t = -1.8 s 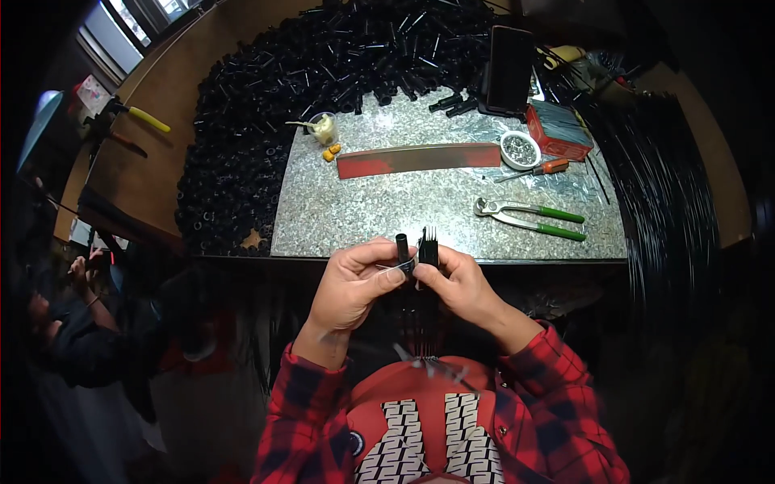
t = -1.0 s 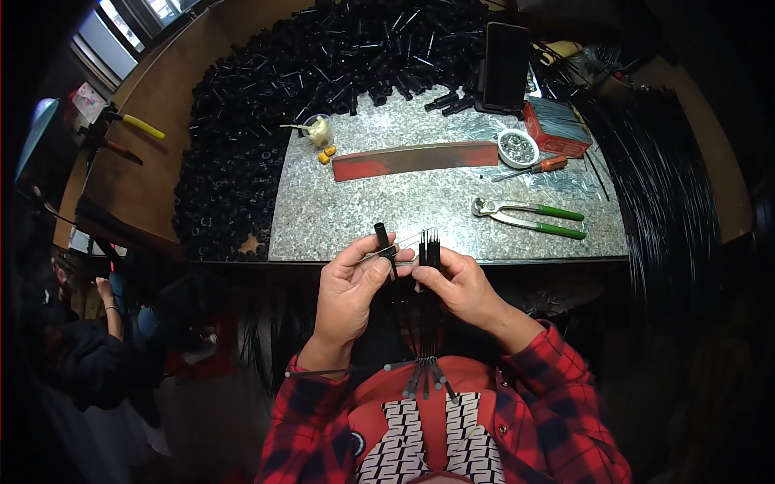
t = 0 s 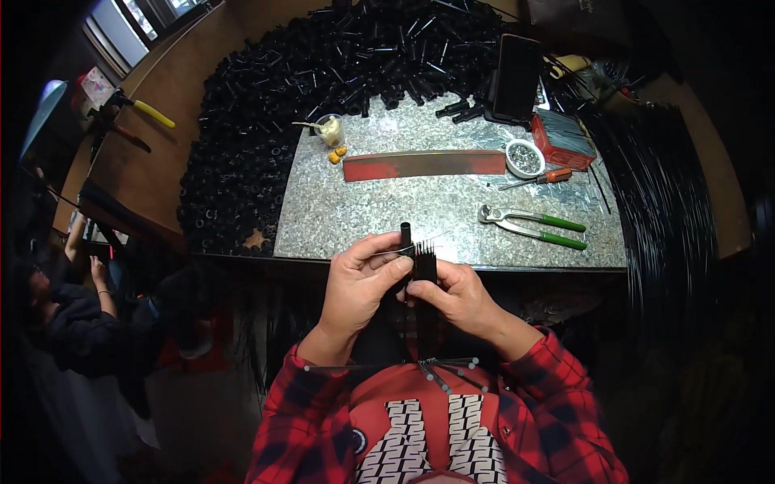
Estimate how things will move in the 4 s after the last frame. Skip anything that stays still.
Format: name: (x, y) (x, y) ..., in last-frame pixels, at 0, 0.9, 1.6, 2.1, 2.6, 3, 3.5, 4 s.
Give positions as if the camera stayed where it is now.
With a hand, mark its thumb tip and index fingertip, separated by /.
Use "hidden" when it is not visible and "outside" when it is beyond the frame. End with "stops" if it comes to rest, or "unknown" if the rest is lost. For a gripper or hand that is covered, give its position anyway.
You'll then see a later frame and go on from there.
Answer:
black plastic umbrella runner: (406, 238) (374, 180) (378, 189) stops
left hand: (403, 261)/(403, 234) (361, 178)/(355, 160) (423, 256)/(433, 245) (423, 256)/(431, 246) (422, 257)/(429, 241) (422, 257)/(429, 241) (421, 252)/(431, 253) (424, 251)/(434, 257)
right hand: (412, 285)/(403, 284) (409, 282)/(409, 290) (410, 289)/(410, 287) (464, 242)/(466, 236) (442, 250)/(439, 256) (451, 228)/(442, 231) (402, 246)/(409, 235) (390, 231)/(408, 230)

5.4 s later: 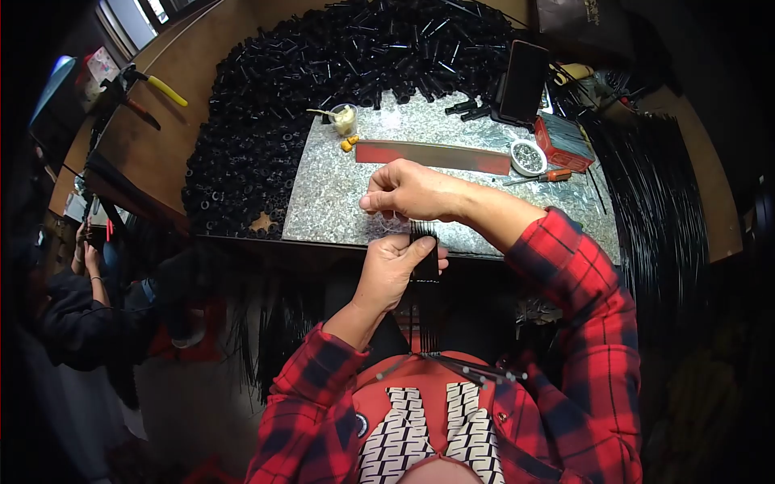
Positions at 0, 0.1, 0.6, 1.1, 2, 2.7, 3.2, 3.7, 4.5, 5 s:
bundle of black umbrella ribs: (425, 288) (430, 288) (431, 288) (430, 287) (427, 285) (429, 294) (424, 358) (420, 352) (444, 302) (442, 270)
bent thin tie wire: (397, 226) (395, 232) (415, 230) (414, 229) (428, 222) hidden hidden hidden hidden hidden
left hand: (429, 238)/(437, 244) (434, 238)/(442, 246) (438, 241)/(447, 249) (435, 239)/(445, 244) (431, 237)/(440, 243) (436, 236)/(442, 242) (461, 292)/(463, 295) (441, 280)/(445, 288) (450, 243)/(456, 244) (444, 234)/(452, 237)
right hand: (359, 204)/(379, 214) (365, 205)/(384, 217) (406, 220)/(412, 228) (405, 225)/(405, 229) (445, 222)/(433, 222) (386, 234)/(388, 227) (377, 132)/(374, 141) (464, 294)/(438, 270) (441, 308)/(441, 296) (432, 283)/(442, 280)

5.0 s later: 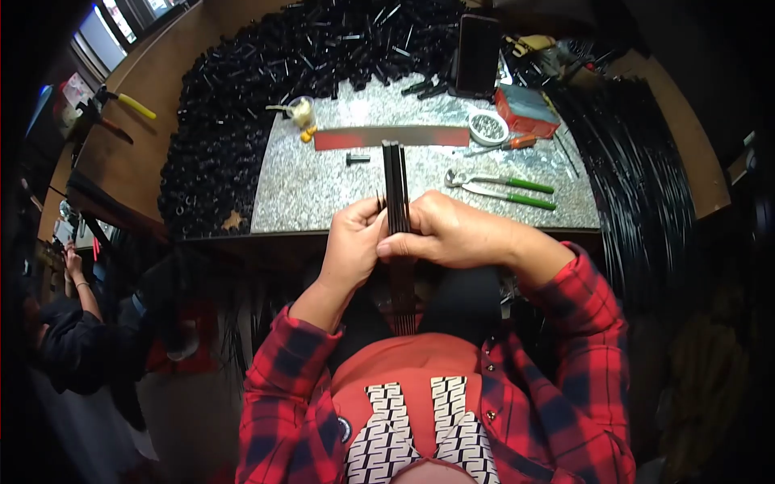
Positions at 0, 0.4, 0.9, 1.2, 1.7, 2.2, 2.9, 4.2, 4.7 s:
bundle of black umbrella ribs: (398, 242) (397, 255) stops
left hand: (398, 207)/(408, 210) (398, 206)/(406, 210) (401, 208)/(407, 206) (396, 207)/(403, 201) (391, 209)/(396, 199) (396, 210)/(404, 203) stops
right hand: (386, 255)/(399, 252) (424, 241)/(409, 216) (539, 116)/(539, 111) (539, 109)/(538, 107) (476, 161)/(462, 148) (453, 205)/(434, 187) stops

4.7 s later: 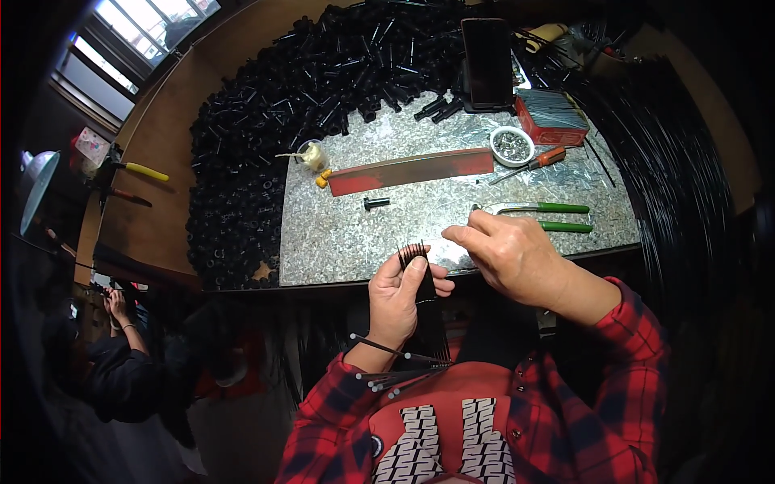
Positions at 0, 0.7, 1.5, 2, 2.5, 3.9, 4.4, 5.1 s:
right hand: (475, 248)/(454, 234) (468, 258)/(433, 232) (473, 264)/(436, 241) (463, 249)/(457, 240) (470, 248)/(460, 236) (473, 248)/(459, 238) stops

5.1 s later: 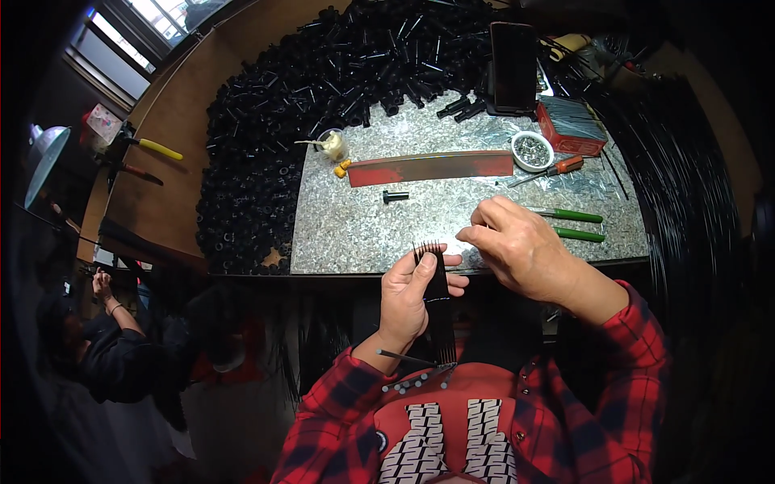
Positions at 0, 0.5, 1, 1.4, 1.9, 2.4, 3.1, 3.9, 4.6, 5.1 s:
right hand: (486, 250)/(475, 239) (487, 247)/(468, 234) (480, 255)/(466, 239) (479, 252)/(461, 235) (474, 248)/(459, 233) (468, 254)/(451, 233) (478, 249)/(461, 235) (478, 249)/(465, 237) (475, 249)/(463, 236) (458, 250)/(447, 231)

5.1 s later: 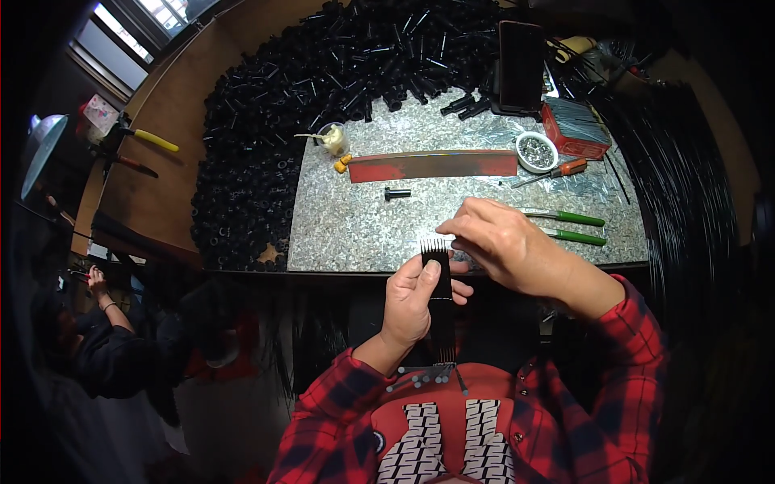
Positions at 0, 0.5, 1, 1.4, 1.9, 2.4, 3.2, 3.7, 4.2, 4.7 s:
straight thin metal wire: (441, 238) (429, 239) (440, 239) (449, 256) (466, 276) (466, 277) (464, 275) stops
left hand: (432, 263)/(451, 253) (444, 270)/(434, 237) (451, 273)/(420, 228) (457, 279)/(448, 246) (457, 292)/(467, 282) (446, 289)/(461, 286) stops
right hand: (461, 250)/(450, 232) (438, 244)/(433, 238) (443, 249)/(442, 239) (454, 260)/(453, 254) (483, 254)/(468, 230) (569, 126)/(566, 123) (580, 124)/(585, 119) (511, 213)/(507, 203) (572, 113)/(580, 111) (504, 225)/(496, 213)

